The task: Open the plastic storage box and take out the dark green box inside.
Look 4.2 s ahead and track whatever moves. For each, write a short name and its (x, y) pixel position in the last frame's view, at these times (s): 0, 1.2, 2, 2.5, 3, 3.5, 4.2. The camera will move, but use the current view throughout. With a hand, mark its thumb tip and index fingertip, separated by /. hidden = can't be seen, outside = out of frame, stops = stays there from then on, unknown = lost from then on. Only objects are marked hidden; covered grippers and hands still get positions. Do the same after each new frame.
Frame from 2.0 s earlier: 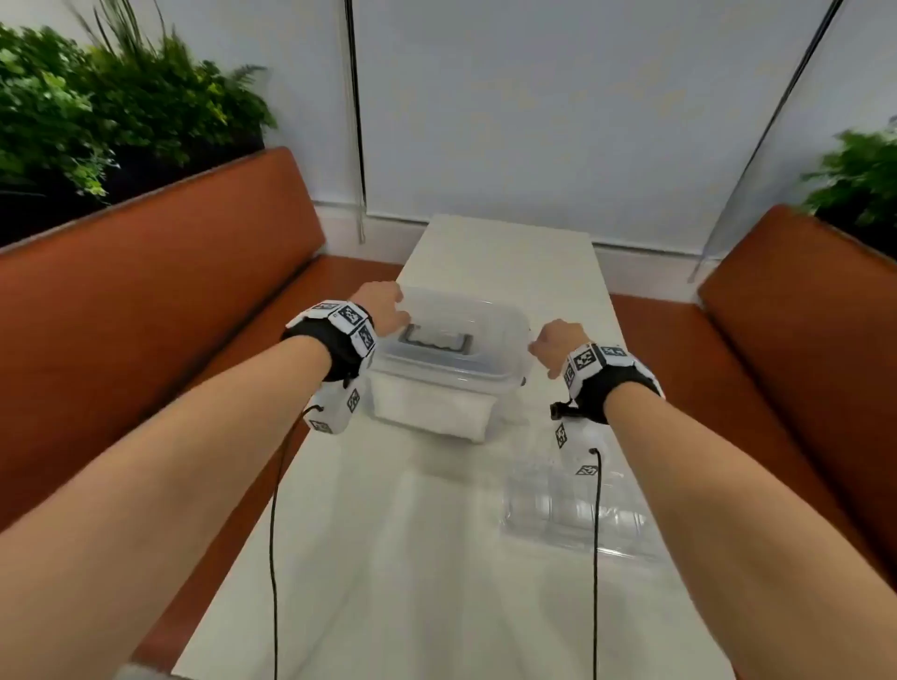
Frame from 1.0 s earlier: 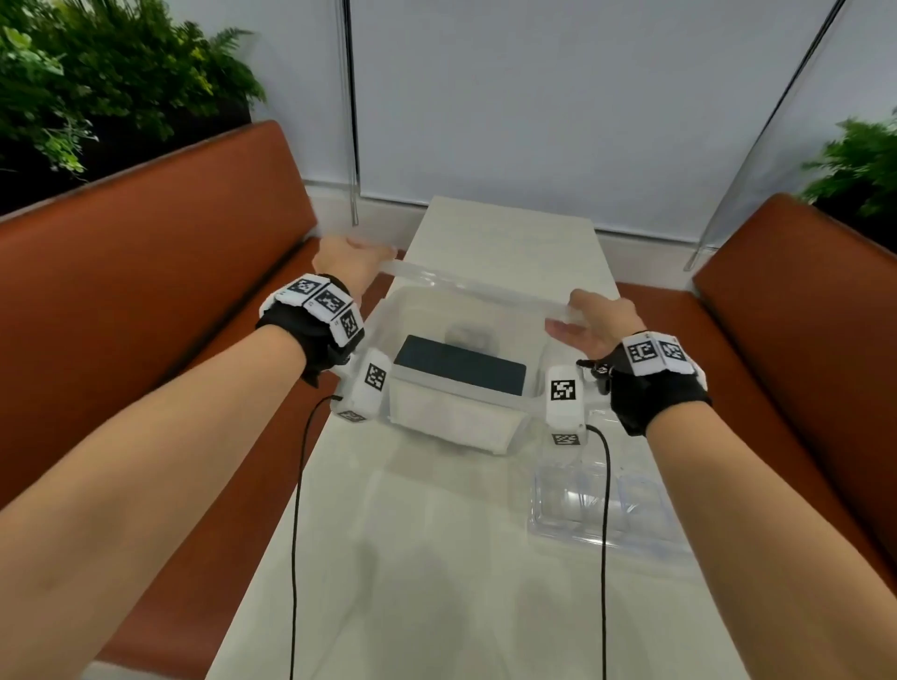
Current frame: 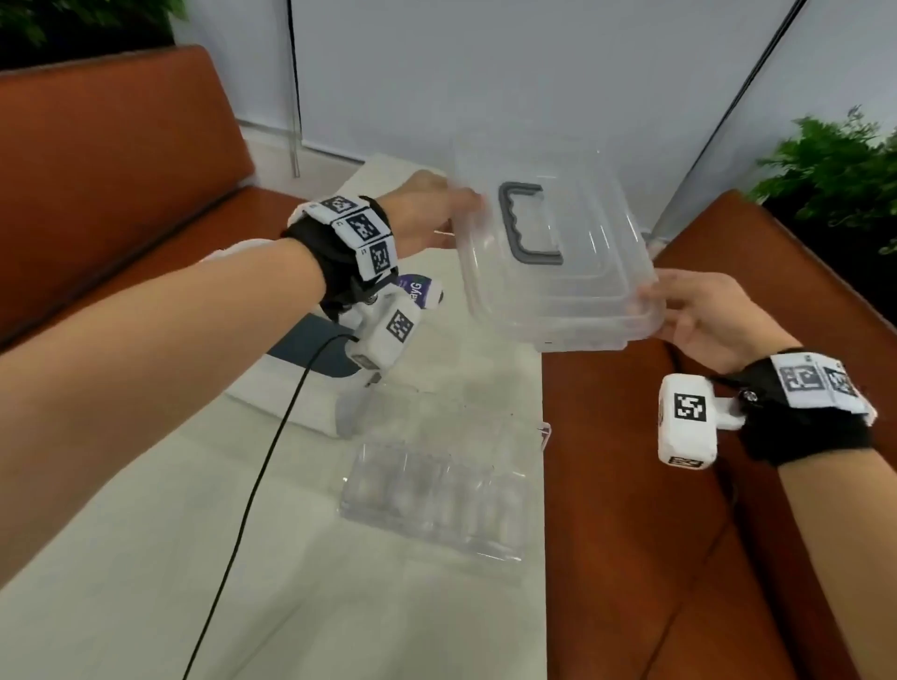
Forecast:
clear plastic lid with grey handle: (551, 241) (473, 361) stops
translucent plastic storage box: (308, 362) (308, 362) (305, 339) (313, 325) stops
dark green box: (315, 348) (315, 348) (315, 348) (315, 348) (322, 330) (326, 327) (325, 308)
left hand: (482, 204)/(482, 206) (431, 269)/(434, 266) (191, 283)/(180, 277) (187, 267)/(182, 251) (198, 269)/(199, 251) (200, 271)/(200, 243) (201, 271)/(204, 252)
right hand: (640, 288)/(623, 280) (540, 406)/(544, 400) (359, 352)/(377, 331) (364, 301)/(378, 288) (323, 342)/(348, 345) (318, 317)/(348, 317) (290, 285)/(338, 279)

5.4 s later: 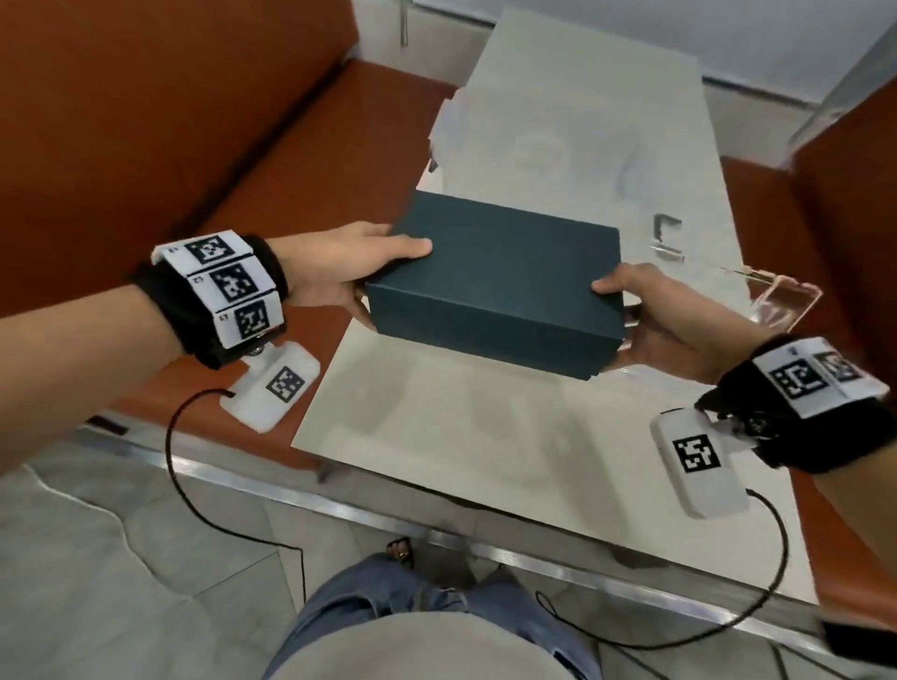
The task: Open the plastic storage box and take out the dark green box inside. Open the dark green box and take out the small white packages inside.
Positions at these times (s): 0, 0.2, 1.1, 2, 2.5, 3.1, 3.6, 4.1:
dark green box: (498, 283) (476, 328) (497, 364) (486, 354) (477, 362) (475, 358) stops
bunch of small white packets: hidden hidden (444, 401) (444, 401) (444, 401) (444, 401) (422, 418) (442, 388)
left hand: (429, 245)/(431, 257) (422, 301)/(421, 296) (378, 283)/(412, 274) (413, 268)/(412, 290) (417, 277)/(405, 300) (415, 311)/(392, 286) (400, 342)/(406, 341) (402, 321)/(388, 319)
right hand: (593, 291)/(580, 287) (549, 355)/(555, 340) (637, 286)/(605, 312) (586, 318)/(577, 326) (577, 327)/(581, 338) (500, 347)/(489, 334) (438, 422)/(436, 387) (451, 385)/(453, 378)

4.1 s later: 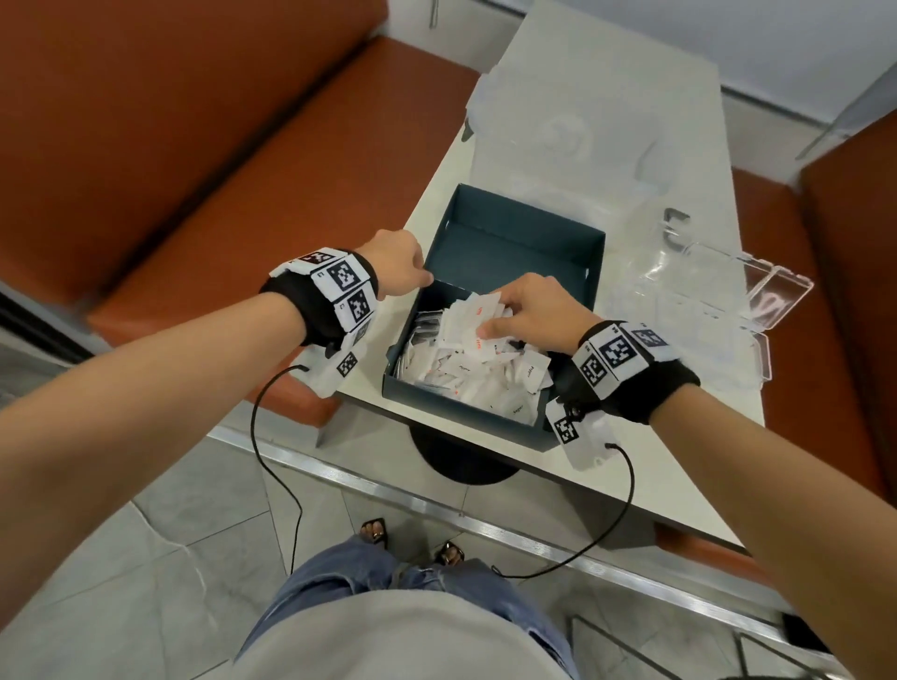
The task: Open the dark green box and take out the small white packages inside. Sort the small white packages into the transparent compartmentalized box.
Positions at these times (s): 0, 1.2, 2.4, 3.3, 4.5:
bunch of small white packets: (474, 322) (702, 217) (657, 226) (653, 234) (679, 220)
small white packet with red print: hidden hidden (661, 278) (613, 319) (651, 321)
left hand: (431, 273)/(416, 273) (705, 216)/(706, 205) (662, 240)/(659, 220) (664, 228)/(656, 227) (670, 224)/(661, 219)
right hand: (474, 331)/(476, 327) (710, 224)/(710, 227) (682, 270)/(670, 266) (628, 302)/(624, 303) (717, 227)/(720, 202)

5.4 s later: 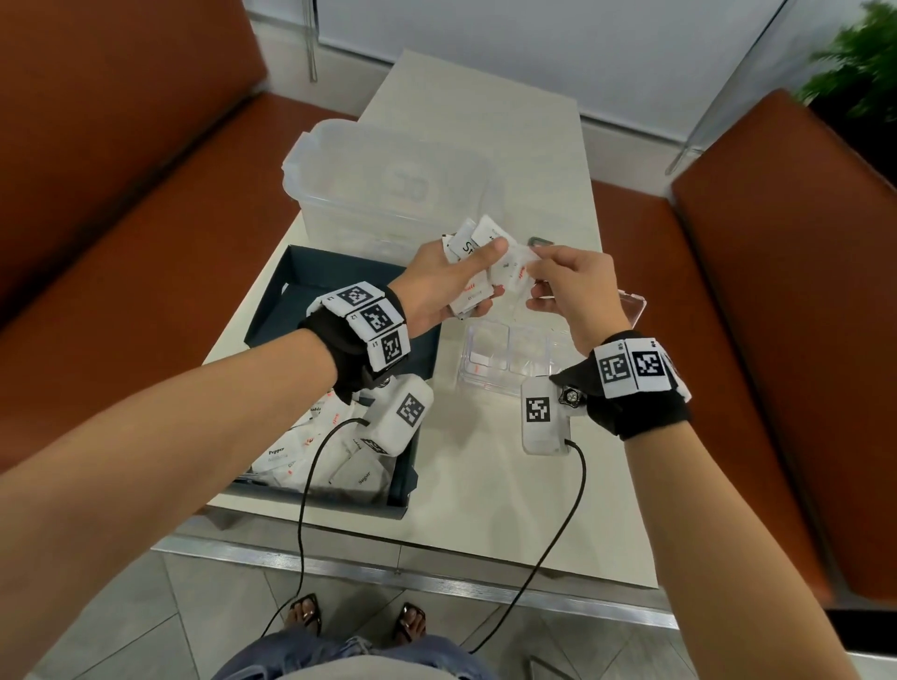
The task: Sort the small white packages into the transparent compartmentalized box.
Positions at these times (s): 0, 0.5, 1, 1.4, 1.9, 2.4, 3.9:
bunch of small white packets: (471, 266) (448, 261) (445, 263) (445, 263) (462, 265) (463, 284) (448, 272)
small white packet with red print: (514, 262) (499, 334) (477, 364) stops
small white packet with black print: hidden hidden hidden hidden (491, 252) (513, 267) (507, 265)
left hand: (503, 245)/(502, 257) (464, 267)/(460, 256) (459, 265)/(454, 256) (458, 265)/(454, 256) (476, 246)/(480, 257) (489, 278)/(486, 284) (469, 246)/(472, 262)
right hand: (533, 266)/(522, 254) (520, 317)/(507, 312) (490, 345)/(490, 345) (481, 347)/(481, 341) (506, 257)/(507, 258) (514, 249)/(503, 237) (520, 268)/(527, 263)

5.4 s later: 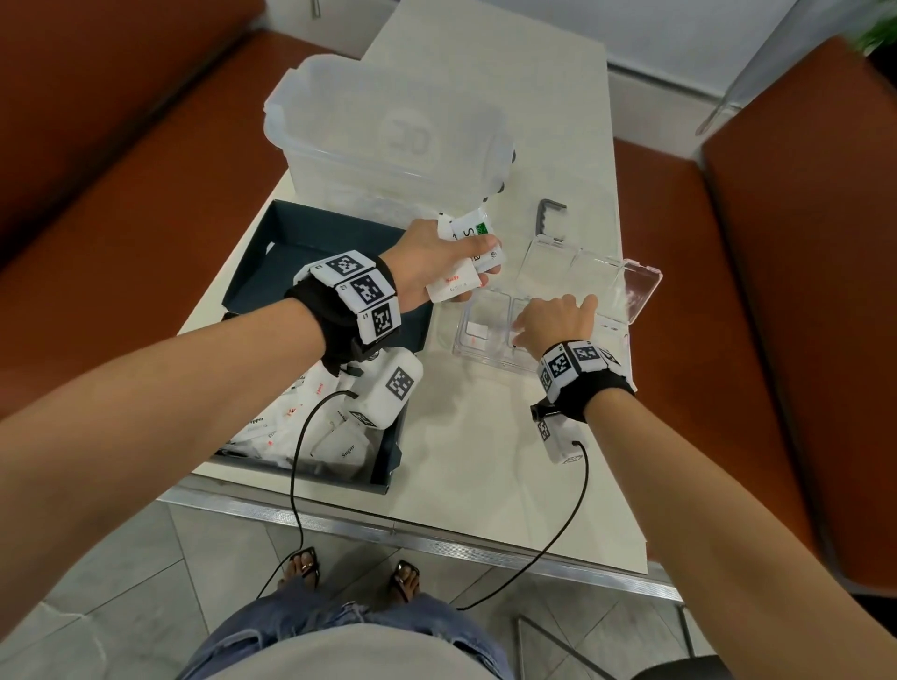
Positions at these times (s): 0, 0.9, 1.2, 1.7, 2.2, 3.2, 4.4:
bunch of small white packets: (464, 255) (464, 244) (471, 223) (453, 230) (441, 219) (483, 238) (534, 232)
small white packet with red print: (453, 282) (458, 272) (478, 267) (495, 303) (473, 335) stops
left hand: (495, 240)/(490, 245) (493, 225)/(488, 234) (500, 219)/(498, 225) (477, 210)/(477, 220) (462, 198)/(461, 209) (522, 238)/(519, 233) (554, 211)/(553, 214)
right hand: (524, 334)/(526, 327) (527, 233)/(524, 247) (483, 259)/(496, 250) (509, 280)/(502, 276) (483, 318)/(482, 311) (501, 206)/(502, 190) (598, 238)/(594, 229)

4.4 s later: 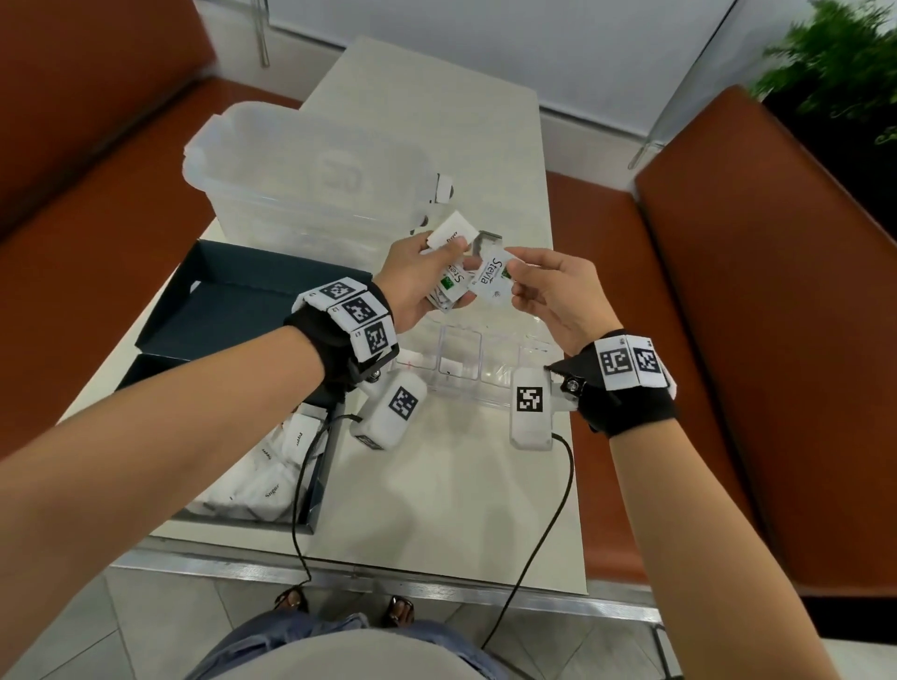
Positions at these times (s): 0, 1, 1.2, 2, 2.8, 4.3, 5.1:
bunch of small white packets: (450, 262) (426, 274) (426, 277) (435, 296) (397, 290) (436, 298) (442, 298)
white and green Stevia packet: (492, 273) (488, 371) (489, 373) hidden (489, 376) stops
small white packet with black print: (453, 233) (427, 241) (428, 244) (448, 258) (453, 362) (450, 368) (450, 368)
white and green Stevia packet: hidden hidden hidden hidden hidden (461, 274) (489, 292)
left hand: (465, 242)/(467, 245) (438, 249)/(440, 256) (439, 253)/(440, 260) (465, 273)/(454, 262) (426, 263)/(421, 265) (446, 291)/(467, 280) (480, 291)/(477, 279)
right hand: (508, 266)/(505, 258) (490, 368)/(492, 354) (487, 371)/(493, 360) (468, 251)/(469, 244) (471, 340)/(455, 345) (447, 288)/(472, 255) (503, 267)/(502, 262)

